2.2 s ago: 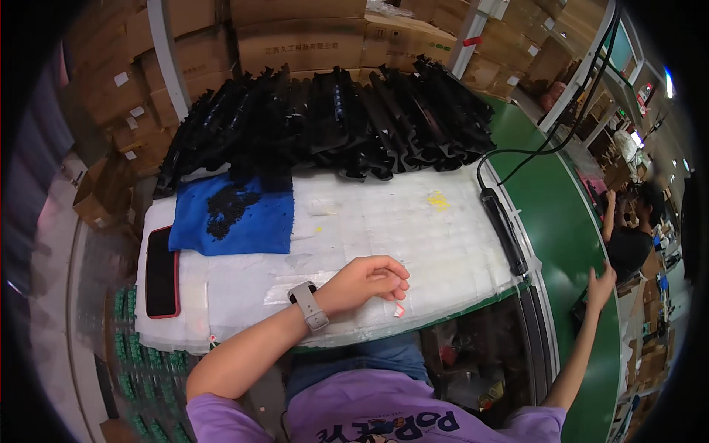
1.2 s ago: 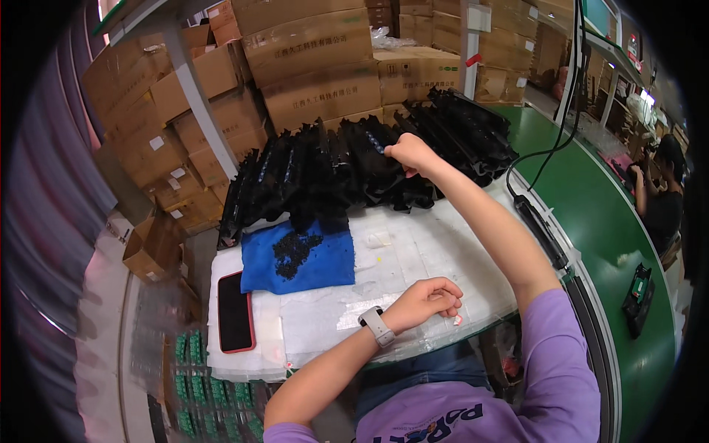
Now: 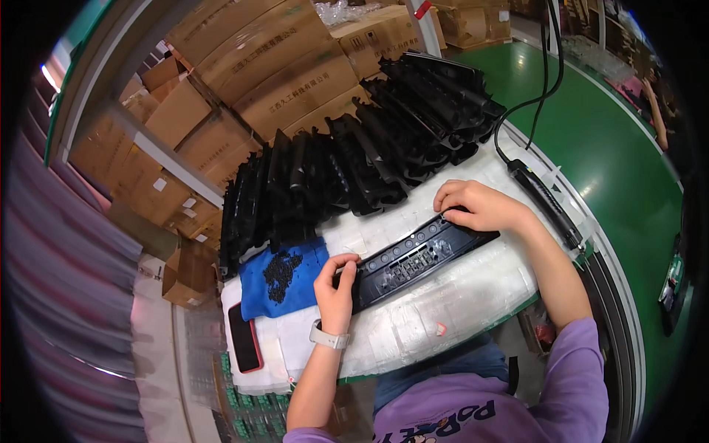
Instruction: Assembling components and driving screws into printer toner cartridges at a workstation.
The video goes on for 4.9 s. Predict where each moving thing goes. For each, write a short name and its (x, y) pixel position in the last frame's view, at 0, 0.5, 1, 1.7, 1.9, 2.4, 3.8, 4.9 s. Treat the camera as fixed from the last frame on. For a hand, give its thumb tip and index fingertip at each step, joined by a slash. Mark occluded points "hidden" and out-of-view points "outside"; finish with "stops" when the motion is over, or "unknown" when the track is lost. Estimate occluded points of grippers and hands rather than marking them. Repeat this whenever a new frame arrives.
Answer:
black plastic panel with blue buttons: (419, 261) (440, 299) (442, 297) (442, 297) (442, 297) (442, 297) (419, 233) (426, 216)
black plastic panel with empty holes: (414, 255) (417, 252) (418, 255) (414, 251) (375, 262) (300, 148) hidden hidden
left hand: (352, 266)/(352, 258) (398, 314)/(394, 293) (401, 322)/(399, 295) (370, 305)/(365, 292) (337, 313)/(329, 295) (298, 199)/(290, 199) (390, 385)/(391, 375) outside
right hand: (452, 219)/(449, 215) (485, 259)/(484, 250) (488, 262)/(485, 250) (488, 260)/(496, 256) (483, 251)/(492, 251) (473, 294)/(466, 271) (463, 244)/(452, 221) (437, 207)/(445, 184)

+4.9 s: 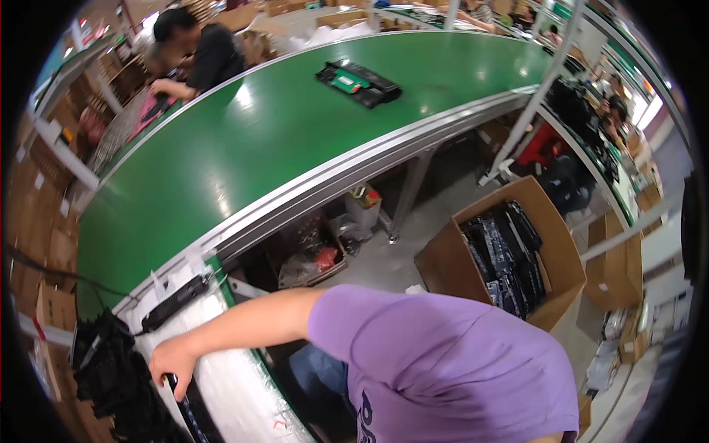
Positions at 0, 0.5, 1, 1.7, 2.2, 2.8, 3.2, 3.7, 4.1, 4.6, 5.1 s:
black plastic panel with blue buttons: (193, 412) (194, 406) (197, 408) (188, 377) (194, 389) (200, 395) (201, 395) (201, 398) (202, 406) (216, 428) (213, 435)
black plastic panel with blue buttons: hidden hidden hidden hidden hidden outside outside hidden outside (251, 433) (233, 427)
black plastic panel with blue buttons: hidden hidden hidden hidden hidden outside outside hidden outside (294, 435) (267, 421)
right hand: (184, 401)/(167, 387) (157, 380)/(159, 373) (158, 367)/(159, 363) (162, 347)/(159, 346) (159, 348)/(162, 346) (161, 352)/(166, 350) (165, 352)/(166, 353) (168, 357)/(167, 355) (179, 368)/(170, 364) (184, 396)/(179, 397) (188, 399)/(180, 404)

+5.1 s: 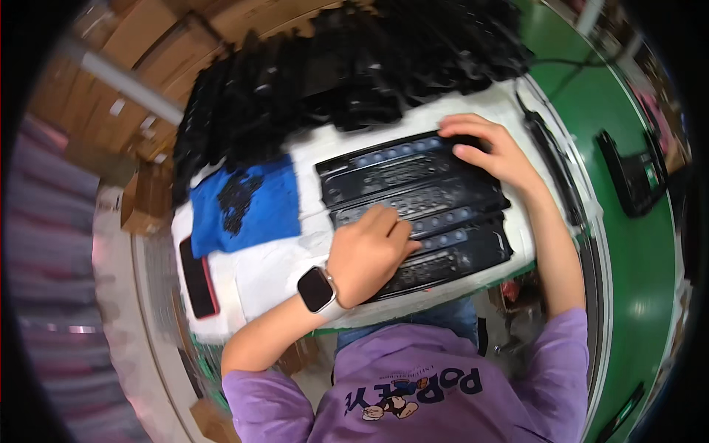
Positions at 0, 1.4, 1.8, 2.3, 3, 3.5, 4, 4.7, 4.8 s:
black plastic panel with blue buttons: (430, 261) (415, 267) stops
green circuit board: hidden hidden hidden hidden (179, 336) (276, 280) (468, 245) (423, 221) (421, 220)
green circuit board: hidden hidden (226, 317) (210, 323) (177, 339) (262, 279) (328, 238) (315, 241) (323, 239)
green circuit board: hidden (235, 310) (226, 319) (210, 324) (175, 344) (246, 288) (306, 230) (298, 230) (307, 229)
left hand: (414, 246)/(404, 232) (245, 314)/(228, 314) (233, 324)/(219, 325) (219, 326)/(204, 328) (171, 345)/(171, 331) (278, 306)/(258, 252) (324, 243)/(335, 202) (301, 240)/(320, 208) (313, 237)/(327, 207)
right hand: (459, 153)/(448, 136) (293, 337)/(273, 335) (260, 334)/(246, 330) (263, 336)/(247, 331) (249, 347)/(232, 336) (286, 298)/(286, 248) (489, 243)/(479, 219) (433, 204)/(410, 197) (430, 209)/(410, 196)

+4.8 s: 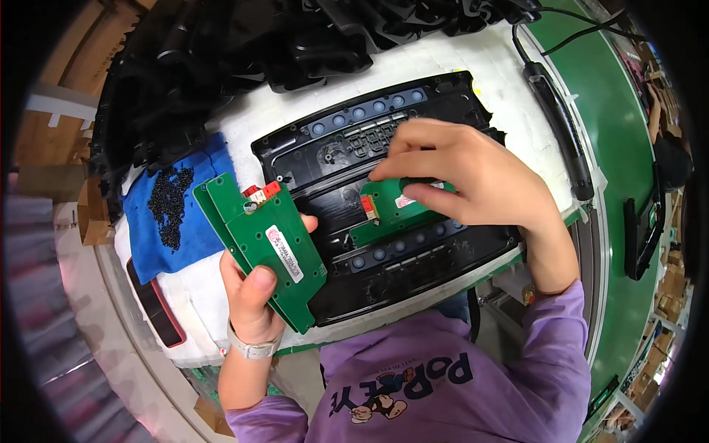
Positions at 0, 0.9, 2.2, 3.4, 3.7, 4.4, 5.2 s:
green circuit board: (277, 253) (273, 241) (370, 136) (367, 116) stops
green circuit board: (253, 248) (252, 241) (245, 248) (225, 288) (326, 241) (430, 273) (413, 252)
left hand: (261, 271)/(275, 203) (261, 255)/(277, 202) (229, 237)/(264, 205) (173, 342)/(154, 208) (363, 342)/(250, 197) (371, 311)/(355, 206) (374, 315)/(377, 271)
right hand: (418, 190)/(389, 175) (402, 200)/(371, 164) (425, 139)/(424, 132) (369, 237)/(335, 188) (373, 241)/(335, 206) (474, 301)/(451, 285) (433, 281)/(427, 263)

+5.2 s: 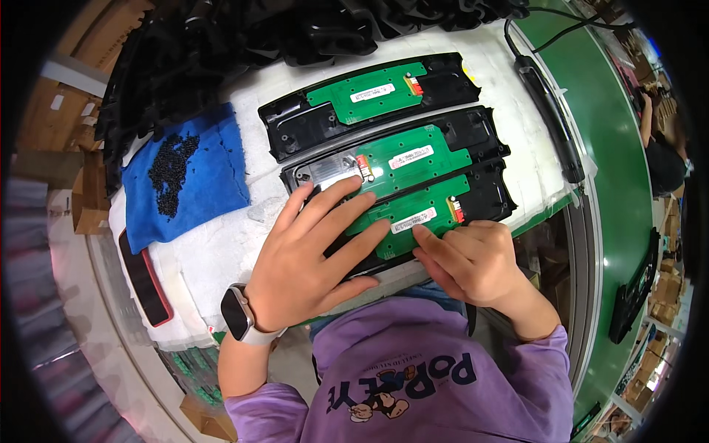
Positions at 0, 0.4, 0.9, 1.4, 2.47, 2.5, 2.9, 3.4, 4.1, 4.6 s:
black electric screwdriver: (549, 117) (549, 117) (549, 117) (548, 107) outside outside outside outside outside outside
handful of small black screws: hidden hidden (172, 160) (169, 152) (310, 136) (312, 135) (306, 144) (303, 140) (278, 128) (288, 126)
left hand: (371, 285)/(376, 235) (368, 278)/(371, 232) (184, 166)/(169, 161) (158, 152)/(170, 147) (300, 126)/(318, 129) (300, 130)/(317, 134) (300, 143)/(309, 137) (290, 139)/(307, 131) (277, 124)/(284, 121) (283, 124)/(294, 116)
right hand: (431, 252)/(426, 230) (419, 251)/(412, 231) (469, 211)/(473, 197) (551, 121)/(563, 104) unknown

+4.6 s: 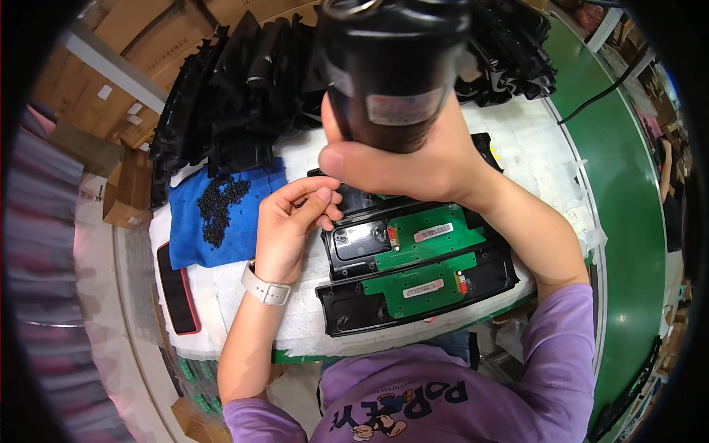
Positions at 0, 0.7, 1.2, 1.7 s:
black electric screwdriver: (393, 89) (476, 88) (492, 96) (464, 93)
handful of small black screws: (330, 193) (331, 196) (345, 205) (349, 213)
left hand: (327, 191)/(336, 184) (327, 194)/(334, 180) (334, 211)/(343, 193) (342, 218)/(344, 203)
right hand: (323, 160)/(347, 141) (450, 54)/(394, 52) (484, 24)/(417, 31) (464, 10)/(417, 14)

